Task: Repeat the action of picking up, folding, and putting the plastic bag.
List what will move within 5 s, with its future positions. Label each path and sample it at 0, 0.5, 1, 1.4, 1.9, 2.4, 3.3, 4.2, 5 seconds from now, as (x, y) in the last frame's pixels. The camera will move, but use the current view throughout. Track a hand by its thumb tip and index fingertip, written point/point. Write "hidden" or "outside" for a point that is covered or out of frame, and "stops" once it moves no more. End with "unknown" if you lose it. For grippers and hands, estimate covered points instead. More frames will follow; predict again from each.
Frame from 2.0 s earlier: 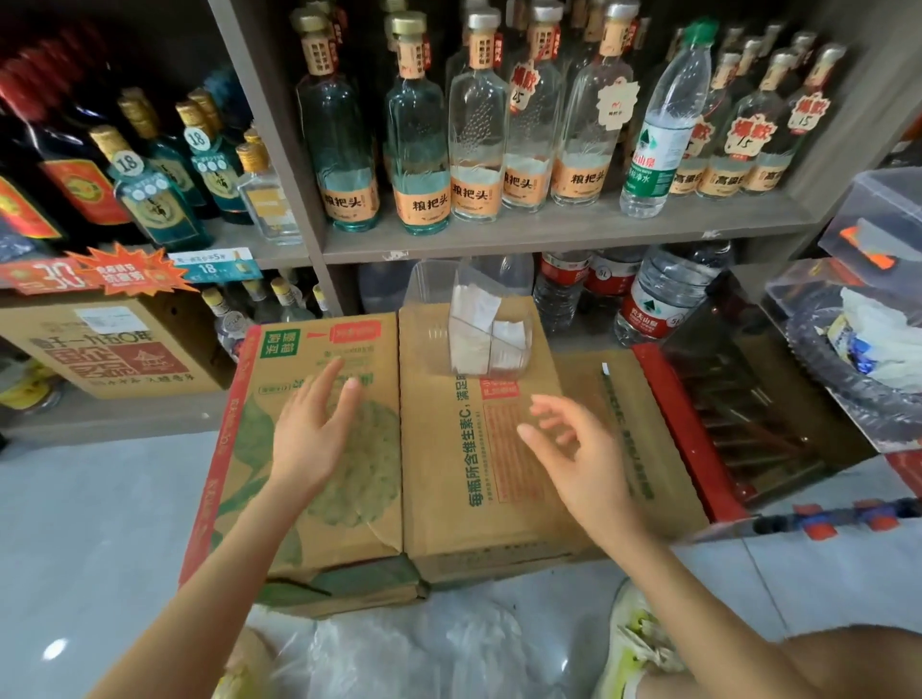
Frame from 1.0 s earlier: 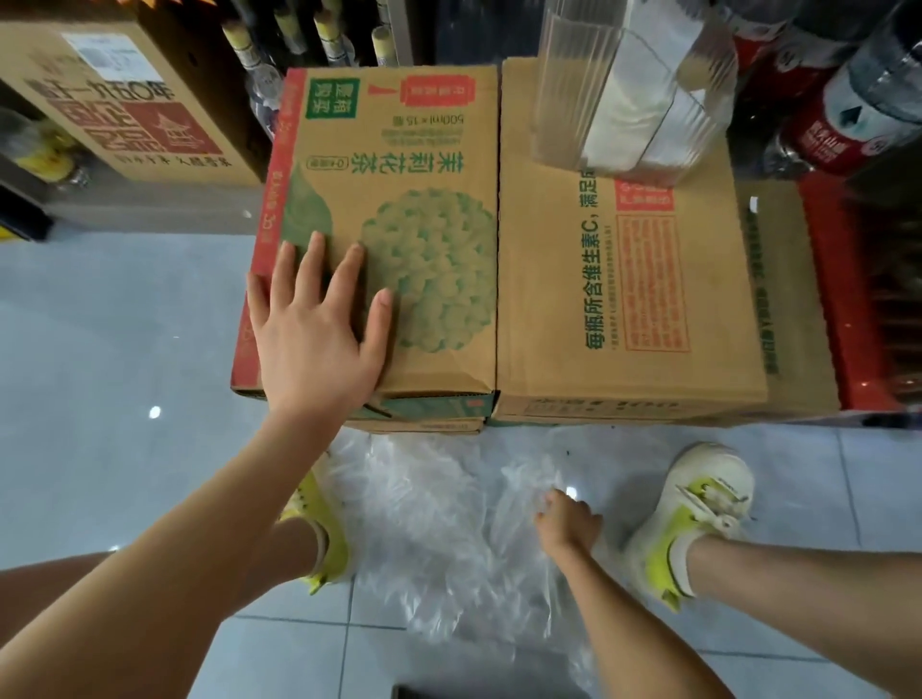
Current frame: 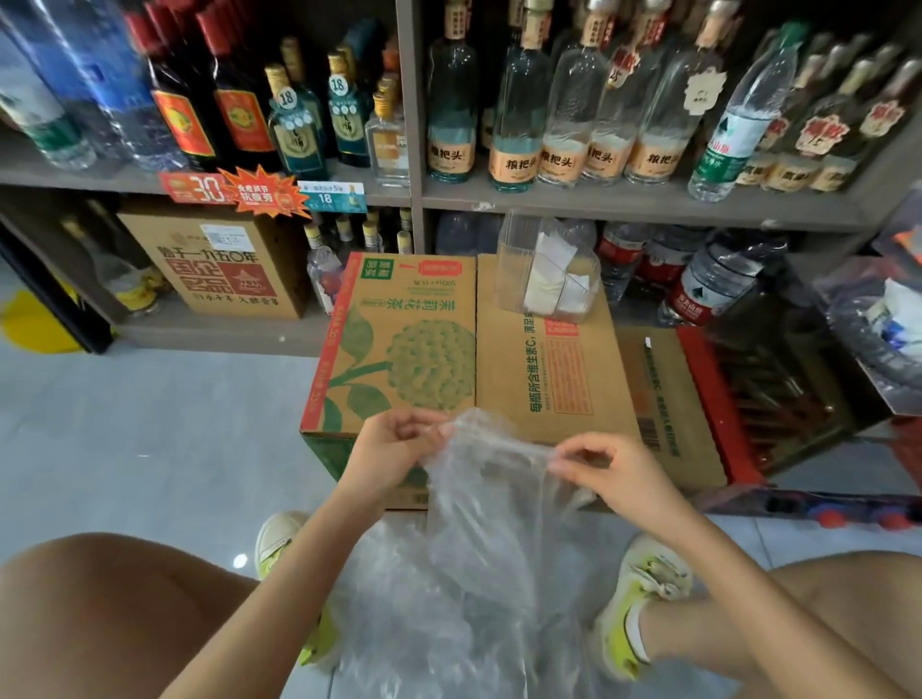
thin translucent plastic bag: (493, 512) (481, 500) (499, 449) (500, 470) (477, 436) (443, 369) (438, 331) (448, 360) (468, 350)
left hand: (450, 430)/(447, 427) (468, 377)/(455, 373) (437, 417)/(436, 420) (418, 358)/(406, 385) (425, 328)/(433, 336) (351, 309)/(359, 328) (386, 385)/(384, 389) (366, 421)/(355, 407) (431, 386)/(424, 353)
right hand: (546, 466)/(545, 461) (460, 418)/(462, 398) (549, 361)/(541, 371) (537, 380)/(533, 391) (524, 432)/(521, 403) (579, 343)/(569, 365) (454, 404)/(465, 409) (543, 421)/(538, 394) (537, 408)/(544, 371)

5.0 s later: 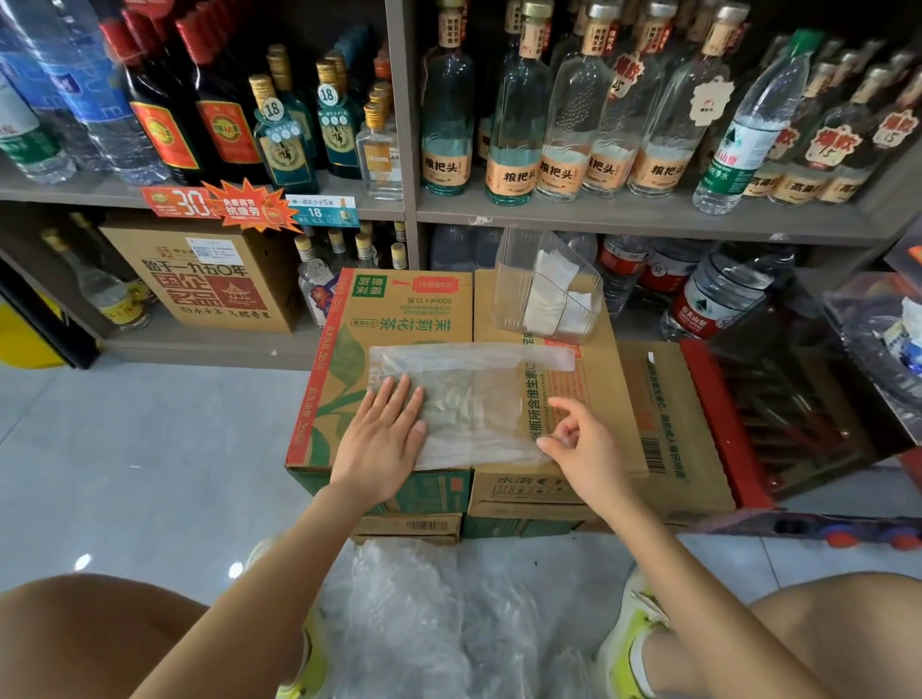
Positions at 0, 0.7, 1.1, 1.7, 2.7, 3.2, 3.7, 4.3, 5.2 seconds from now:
thin translucent plastic bag: (461, 404) (447, 398) (442, 402) (444, 406) (445, 404) (458, 400) (466, 401) (478, 402) (460, 412)
left hand: (424, 417)/(417, 378) (411, 389)/(396, 353) (412, 394)/(397, 355) (415, 391)/(406, 358) (385, 385)/(383, 388) (424, 396)/(427, 380) (438, 402)/(428, 385) (435, 406)/(429, 362) (409, 398)/(405, 398)
right hand: (538, 438)/(544, 398) (430, 410)/(438, 372) (466, 382)/(479, 343) (464, 453)/(463, 408) (483, 366)/(479, 384) (482, 364)/(477, 377) (448, 401)/(448, 387) (509, 425)/(512, 385) (501, 388)/(490, 392)

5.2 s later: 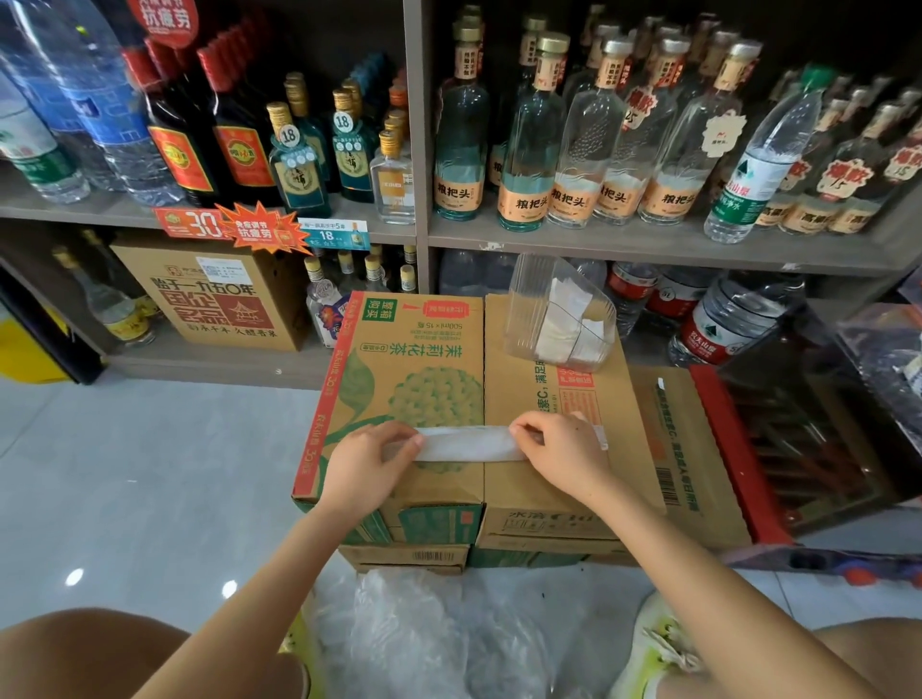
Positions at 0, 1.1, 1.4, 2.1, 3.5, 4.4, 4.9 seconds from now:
thin translucent plastic bag: (473, 442) (486, 441) (492, 445) (492, 453) (452, 396) (459, 424) (467, 430)
left hand: (422, 428)/(416, 427) (457, 435)/(446, 394) (460, 439)/(446, 393) (447, 426)/(431, 393) (459, 425)/(451, 407) (466, 401)/(444, 403) (451, 380)/(442, 366)
right hand: (515, 419)/(503, 422) (472, 437)/(466, 414) (535, 442)/(535, 403) (526, 458)/(537, 450) (473, 421)/(470, 411) (488, 436)/(485, 435) (489, 431)/(486, 420)

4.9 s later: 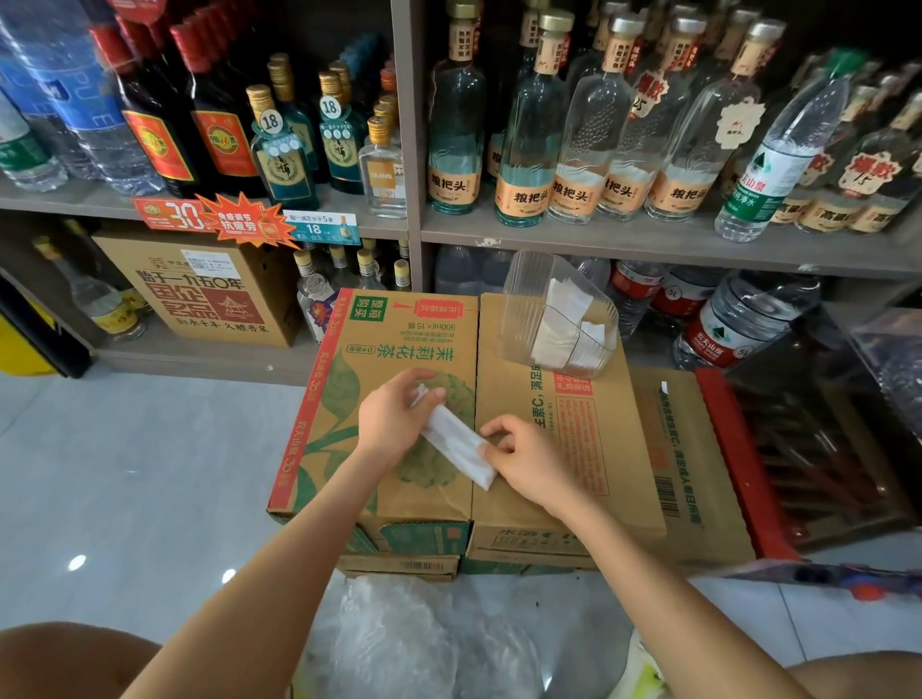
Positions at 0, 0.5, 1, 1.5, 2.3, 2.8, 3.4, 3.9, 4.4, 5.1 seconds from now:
thin translucent plastic bag: (455, 440) (469, 449) (456, 444) (466, 445) (464, 434) (468, 442) (483, 436) (475, 448) (520, 427) (601, 330)
left hand: (439, 386)/(431, 371) (466, 441)/(474, 418) (472, 455)/(465, 418) (436, 452)/(447, 416) (438, 463)/(436, 410) (453, 420)/(452, 414) (470, 444)/(468, 434) (472, 452)/(471, 422) (518, 434)/(511, 402) (556, 305)/(511, 259)
right hand: (478, 442)/(477, 429) (482, 442)/(480, 418) (485, 445)/(484, 425) (490, 450)/(489, 404) (502, 432)/(518, 443) (510, 423)/(510, 419) (485, 441)/(491, 422) (505, 440)/(488, 424) (527, 420)/(529, 420) (602, 321)/(607, 316)

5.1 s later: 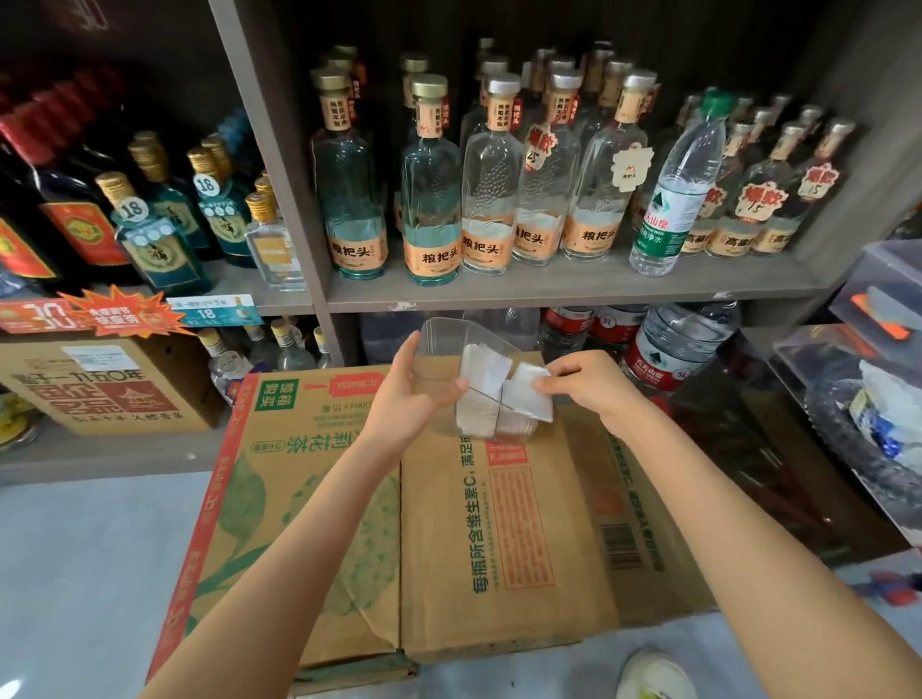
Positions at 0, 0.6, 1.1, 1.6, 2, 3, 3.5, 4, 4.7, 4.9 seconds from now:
thin translucent plastic bag: (527, 392) (516, 424) (513, 429) (517, 421) stops
clear plastic container: (475, 378) (467, 402) (468, 404) (475, 397) stops
left hand: (471, 379)/(421, 329) (463, 433)/(419, 361) (456, 437)/(418, 362) (462, 400)/(414, 342) (374, 478)/(339, 438) (258, 579)/(248, 539) (264, 591)/(256, 545) outside/(354, 664) (286, 695)/(314, 602) (317, 671)/(310, 626)
right hand: (526, 384)/(530, 377) (517, 414)/(522, 396) (497, 437)/(509, 402) (548, 441)/(561, 420) (507, 612)/(508, 615) outside outside (463, 626)/(471, 652) (387, 595)/(413, 616) (428, 570)/(445, 593)

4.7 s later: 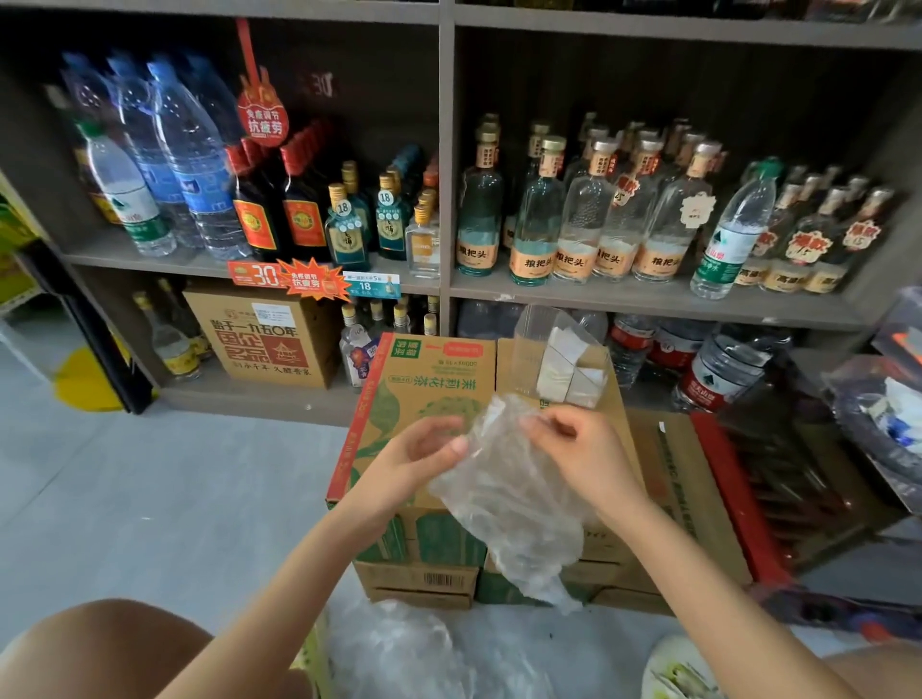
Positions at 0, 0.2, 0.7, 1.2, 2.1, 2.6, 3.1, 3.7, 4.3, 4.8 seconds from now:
thin translucent plastic bag: (511, 497) (522, 506) (528, 490) (486, 519) (488, 504) (480, 491) (442, 479) (427, 470) (451, 472) (465, 429)
left hand: (470, 438)/(471, 420) (472, 454)/(469, 432) (474, 469)/(466, 422) (450, 454)/(454, 426) (485, 424)/(468, 404) (467, 401)/(468, 402) (423, 414)/(410, 403) (346, 380)/(351, 395) (386, 391)/(385, 405) (392, 367)/(380, 384)
right hand: (517, 417)/(526, 442) (539, 414)/(542, 443) (575, 407)/(564, 451) (538, 437)/(531, 419) (527, 417)/(530, 401) (507, 489)/(511, 464) (518, 476)/(518, 467) (549, 475)/(545, 450) (561, 411)/(566, 375) (530, 443)/(538, 425)

